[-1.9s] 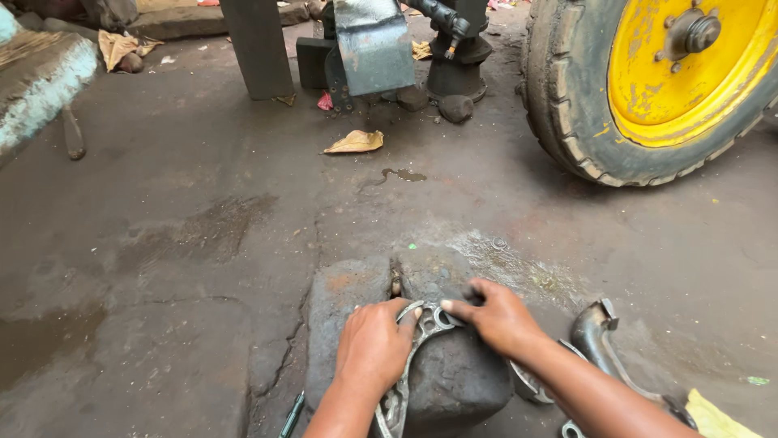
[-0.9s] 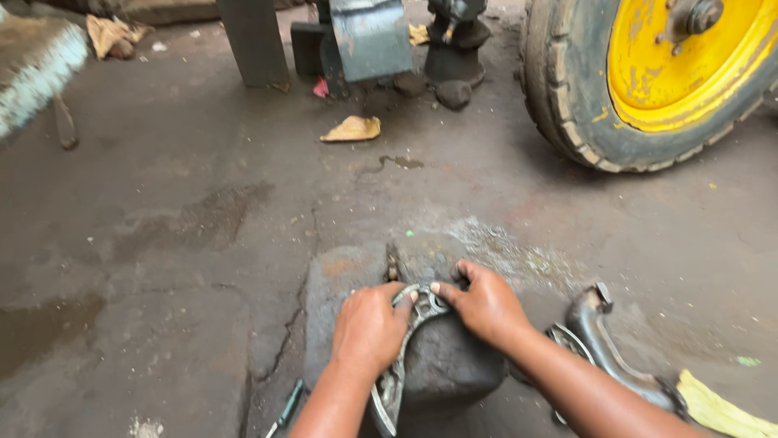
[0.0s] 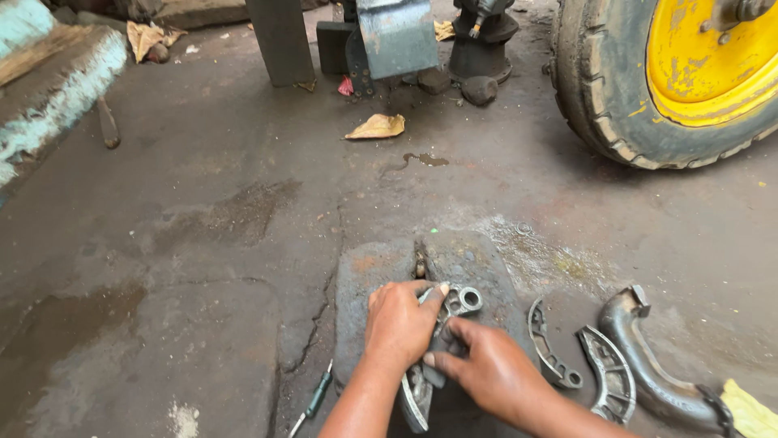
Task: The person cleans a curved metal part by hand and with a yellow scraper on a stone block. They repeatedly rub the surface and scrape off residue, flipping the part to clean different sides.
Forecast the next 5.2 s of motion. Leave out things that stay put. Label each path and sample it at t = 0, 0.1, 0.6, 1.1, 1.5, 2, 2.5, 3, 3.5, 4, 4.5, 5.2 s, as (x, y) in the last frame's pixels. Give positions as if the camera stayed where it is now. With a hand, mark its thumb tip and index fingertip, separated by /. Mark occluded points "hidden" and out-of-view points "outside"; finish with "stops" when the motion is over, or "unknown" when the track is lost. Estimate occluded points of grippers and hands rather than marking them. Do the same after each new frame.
small gray sandpaper piece: (439, 359) (445, 345) (444, 335) (445, 333) (441, 350) (437, 361) (441, 346) (452, 332) (448, 330) (452, 326) (456, 305) (457, 302)
left hand: (443, 289)/(428, 286) (443, 292)/(429, 288) (441, 289)/(429, 288) (442, 289)/(430, 289) (441, 287)/(428, 290) (425, 274)/(415, 288) (425, 272)/(416, 288) (432, 279)/(421, 293) (431, 277)/(420, 292) (428, 278)/(419, 294) (428, 281)/(421, 303) (431, 278)/(424, 295)
right hand: (431, 355)/(444, 337) (434, 352)/(447, 337) (435, 348)/(438, 327) (435, 343)/(445, 323) (434, 352)/(446, 339) (436, 351)/(450, 337) (441, 336)/(457, 320) (456, 319)/(474, 302) (452, 315)/(470, 299) (453, 315)/(470, 294) (448, 305)/(465, 291) (447, 302)/(459, 296)

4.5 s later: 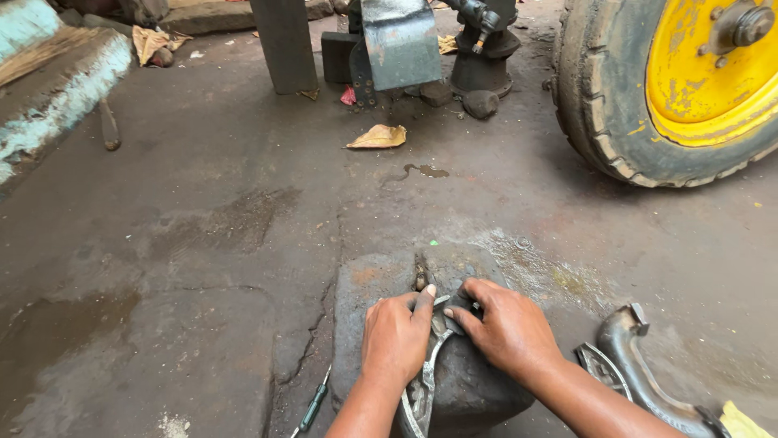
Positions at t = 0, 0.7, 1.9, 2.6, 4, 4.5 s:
small gray sandpaper piece: (458, 313) (459, 309) (458, 291) (461, 299) (476, 289) (462, 308)
right hand: (450, 312)/(468, 298) (449, 309)/(461, 303) (454, 305)/(462, 299) (450, 305)/(464, 289) (463, 302)/(468, 296) (453, 317)/(467, 297)

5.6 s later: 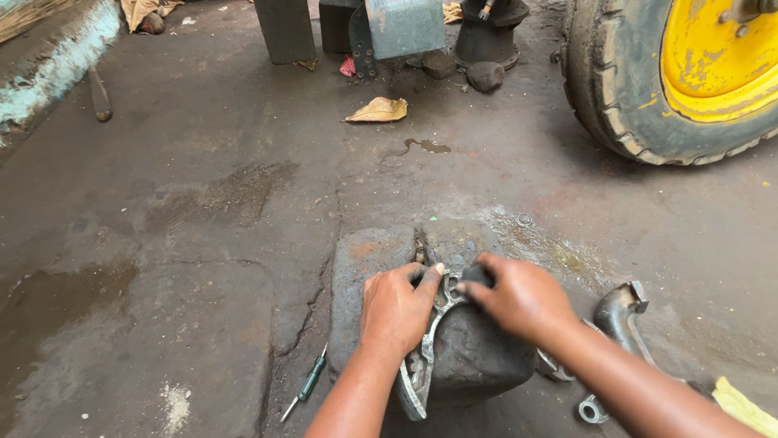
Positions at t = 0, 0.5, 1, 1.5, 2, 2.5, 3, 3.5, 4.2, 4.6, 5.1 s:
curved metal brake shoe: (428, 333) (428, 332) (422, 369) (456, 323) (456, 283) (425, 208) (411, 255) (410, 285) (417, 287) stops
small gray sandpaper piece: (475, 277) (559, 249) (518, 192) (518, 192) (518, 192) hidden hidden hidden hidden hidden hidden
yellow scraper blade: hidden hidden hidden hidden hidden (514, 123) (457, 226) (461, 269) (448, 291) (441, 300) (431, 304)
left hand: (440, 270)/(428, 276) (446, 273)/(432, 274) (437, 305)/(424, 302) (491, 221)/(468, 218) (493, 203)/(457, 189) (429, 185)/(405, 174) (400, 247)/(386, 238) (400, 294)/(388, 270) (403, 285)/(403, 263) (403, 275)/(403, 273) (399, 273)/(399, 274)
right hand: (462, 288)/(481, 265) (528, 264)/(536, 275) (539, 352)/(537, 342) (555, 284)/(546, 262) (585, 232)/(577, 219) (519, 110)/(521, 123) (459, 227)/(464, 224) (459, 279)/(475, 249) (447, 298)/(447, 277) (456, 313)/(437, 285) (451, 321)/(423, 290)

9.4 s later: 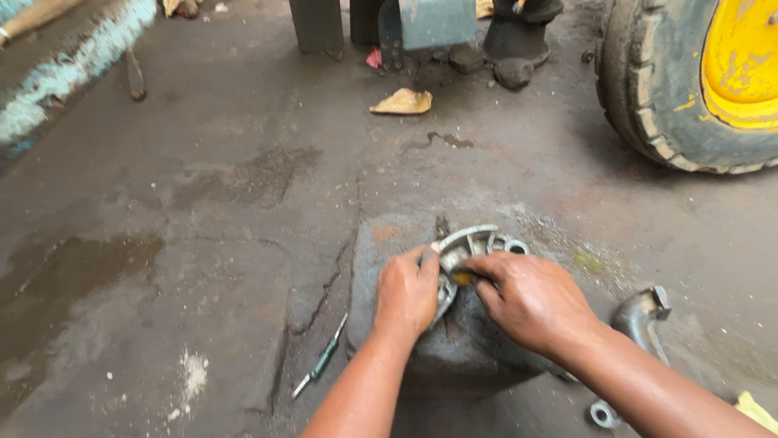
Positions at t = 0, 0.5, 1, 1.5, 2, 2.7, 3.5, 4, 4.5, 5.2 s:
curved metal brake shoe: (450, 258) (455, 273) (460, 258) stops
yellow scraper blade: (463, 277) (492, 276) (493, 256) stops
left hand: (434, 248)/(432, 254) (438, 257)/(435, 262) (453, 258)/(446, 246) (448, 256)/(440, 243) stops
right hand: (482, 287)/(463, 264) (508, 276)/(493, 257) (507, 266)/(490, 245) (510, 267)/(493, 246) (508, 266)/(492, 245) stops

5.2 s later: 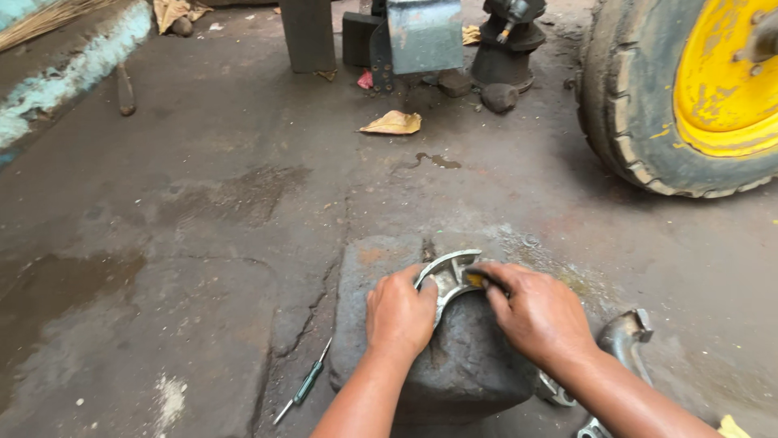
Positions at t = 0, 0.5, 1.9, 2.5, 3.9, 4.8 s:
curved metal brake shoe: (442, 279) (444, 279) (447, 281) (453, 288) stops
yellow scraper blade: (477, 280) (478, 280) (511, 280) (505, 293) (498, 305) (500, 302)
left hand: (430, 280)/(424, 269) (432, 280)/(425, 266) (434, 283)/(427, 268) (451, 300)/(436, 278) (440, 309)/(443, 281) (436, 308)/(440, 280)
right hand: (487, 289)/(475, 268) (491, 286)/(478, 267) (509, 286)/(518, 270) (496, 296)/(495, 273) (481, 311)/(489, 293) (482, 310)/(489, 293)

